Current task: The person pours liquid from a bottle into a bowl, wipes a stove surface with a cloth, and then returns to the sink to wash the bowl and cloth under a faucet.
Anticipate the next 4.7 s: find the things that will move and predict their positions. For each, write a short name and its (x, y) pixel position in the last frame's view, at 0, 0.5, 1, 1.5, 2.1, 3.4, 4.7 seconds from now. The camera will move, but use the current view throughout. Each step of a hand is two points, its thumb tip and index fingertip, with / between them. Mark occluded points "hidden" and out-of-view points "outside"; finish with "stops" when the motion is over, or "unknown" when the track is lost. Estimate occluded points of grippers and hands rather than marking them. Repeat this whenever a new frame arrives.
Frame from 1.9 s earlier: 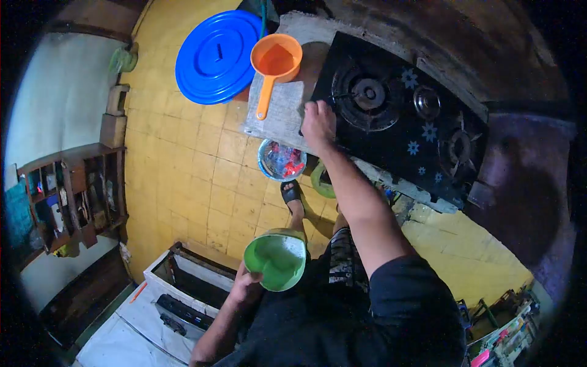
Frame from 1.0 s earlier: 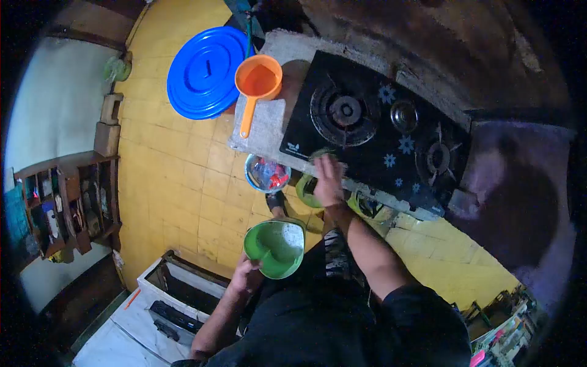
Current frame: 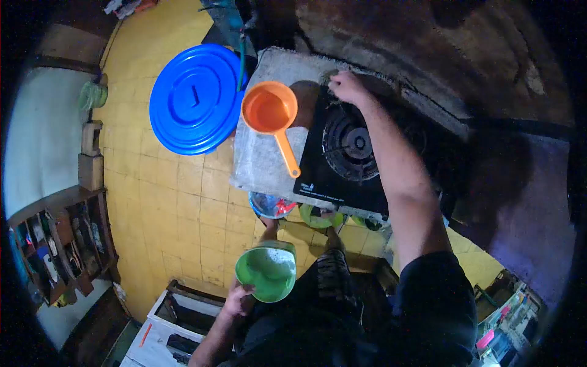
green heart-shaped plastic bowl: (266, 272) (307, 262) (328, 259) (331, 265) (346, 264) (406, 249) (386, 278)
small dark green scrubbing cloth: (330, 81) (384, 104) (393, 121) (396, 169) (412, 171) (457, 152) (448, 204)
left hand: (252, 289)/(255, 268) (297, 281)/(295, 258) (319, 277)/(316, 255) (320, 283)/(320, 256) (335, 279)/(336, 257) (407, 262)/(397, 245) (384, 294)/(376, 274)
right hand: (330, 86)/(330, 81) (387, 100)/(384, 98) (399, 120)/(398, 114) (403, 170)/(401, 165) (418, 173)/(418, 170) (461, 150)/(461, 148) (442, 210)/(452, 204)

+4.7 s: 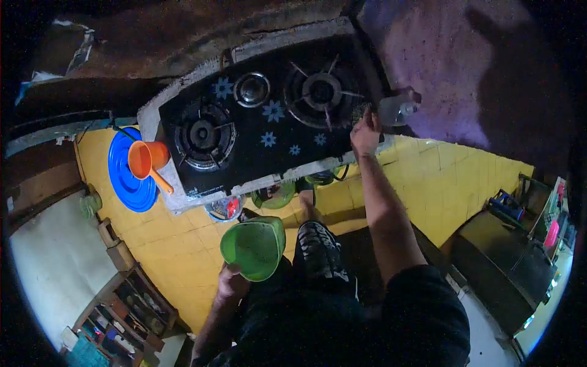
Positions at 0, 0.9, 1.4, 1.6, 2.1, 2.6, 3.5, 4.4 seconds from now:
green heart-shaped plastic bowl: (252, 249) (236, 260) (251, 249) (244, 248) (219, 276) (196, 304) (152, 323) (75, 273)
small dark green scrubbing cloth: (361, 114) (357, 138) (361, 123) (302, 149) (263, 161) (218, 203) hidden hidden
left hand: (237, 268)/(247, 246) (221, 278)/(233, 256) (234, 270)/(241, 243) (229, 270)/(237, 244) (210, 297)/(218, 275) (194, 322)/(192, 304) (159, 336)/(160, 328) (77, 279)/(79, 271)
right hand: (357, 126)/(366, 111) (356, 151)/(357, 136) (358, 131)/(361, 119) (310, 156)/(308, 143) (272, 159)/(266, 149) (221, 205)/(214, 199) (161, 323)/(160, 319) (76, 276)/(75, 274)

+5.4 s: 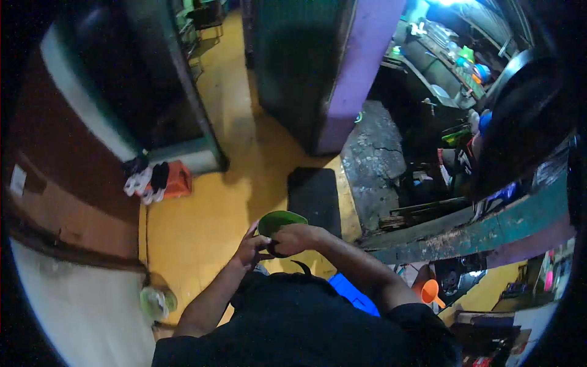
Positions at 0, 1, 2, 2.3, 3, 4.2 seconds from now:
green heart-shaped plastic bowl: (282, 228) (396, 137) (416, 92) (423, 86) (441, 89) (441, 92)
small dark green scrubbing cloth: (273, 248) hidden (409, 91) hidden hidden hidden
left hand: (268, 240)/(265, 221) (388, 129)/(388, 130) (410, 86)/(407, 90) (376, 83)/(372, 89) (375, 67)/(374, 68) (427, 52)/(428, 51)
right hand: (280, 249)/(278, 241) (388, 143)/(389, 143) (413, 92)/(413, 94) (422, 88)/(422, 89) (437, 87)/(438, 89) (444, 81)/(445, 83)

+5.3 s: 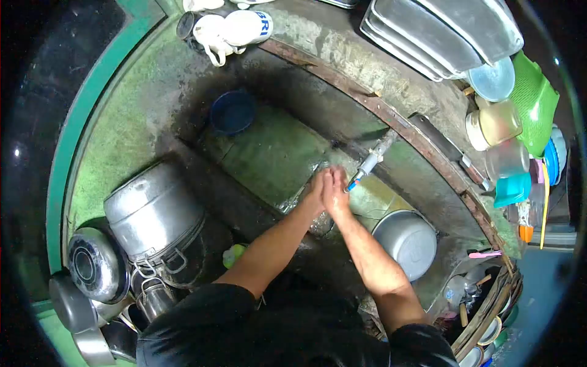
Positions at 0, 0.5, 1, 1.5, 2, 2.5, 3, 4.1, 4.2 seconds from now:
green heart-shaped plastic bowl: (412, 317) (412, 317) (412, 317) (412, 317) (412, 317) (412, 317) (411, 317) (392, 257) (389, 269)
small dark green scrubbing cloth: hidden (339, 187) (337, 190) (336, 192) (338, 190) (341, 188) (340, 193) (339, 176) (330, 176)
left hand: (330, 170)/(342, 173) (346, 184)/(348, 182) (343, 184)/(349, 184) (341, 177)/(347, 180) (347, 177)/(359, 183) (350, 178)/(350, 176) (348, 182)/(347, 176) (335, 156)/(341, 160) (334, 155)/(340, 158)
right hand: (332, 176)/(333, 169) (347, 181)/(347, 172) (331, 186)/(335, 185) (339, 181)/(339, 175) (333, 177)/(339, 177) (381, 256)/(392, 245) (397, 331)/(405, 326) (392, 283)/(392, 280) (386, 293)/(389, 288)

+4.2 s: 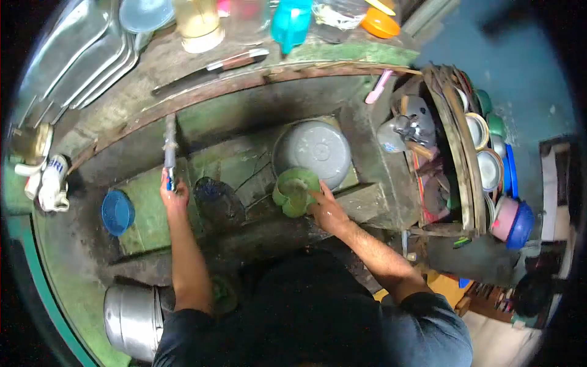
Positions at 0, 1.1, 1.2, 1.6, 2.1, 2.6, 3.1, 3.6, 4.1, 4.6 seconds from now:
green heart-shaped plastic bowl: (297, 192) (222, 208) (219, 192) (188, 184) (180, 181) (187, 169) (187, 169) (187, 182) (206, 200) (233, 203)
small dark green scrubbing cloth: (177, 187) (185, 181) (183, 184) (174, 200) (164, 219) (157, 224) (158, 219) (161, 212) (177, 203) (194, 185)
left hand: (164, 172)/(170, 170) (194, 183)/(192, 177) (188, 181)/(185, 177) (183, 200)/(180, 207) (157, 204)/(160, 208) (147, 213)/(149, 215) (149, 208)/(148, 211) (152, 202)/(148, 205) (172, 193)/(164, 195) (186, 175)/(179, 173)
right hand: (315, 212)/(311, 206) (231, 204)/(228, 202) (226, 204)/(223, 200) (194, 206)/(192, 203) (187, 203)/(190, 201) (189, 196)/(188, 195) (187, 195)/(191, 197) (193, 203)/(195, 201) (211, 215)/(216, 214) (239, 215)/(240, 213)

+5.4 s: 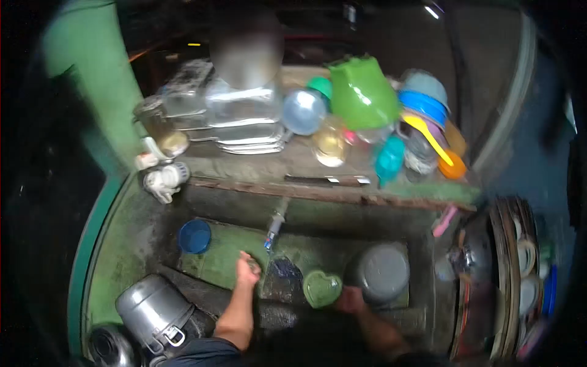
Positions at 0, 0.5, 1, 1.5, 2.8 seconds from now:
green heart-shaped plastic bowl: (322, 288) (351, 299) (427, 321) (419, 317) (419, 317)
small dark green scrubbing cloth: (254, 266) (345, 292) (440, 325) hidden (414, 306)
left hand: (241, 252)/(247, 258) (342, 287)/(341, 277) (362, 300)/(360, 299) (266, 263)/(268, 257) (265, 239)/(276, 237)
right hand: (344, 285)/(326, 284) (353, 323)/(352, 320) (420, 340)/(419, 338) (395, 323)/(400, 316) (261, 246)/(264, 240)

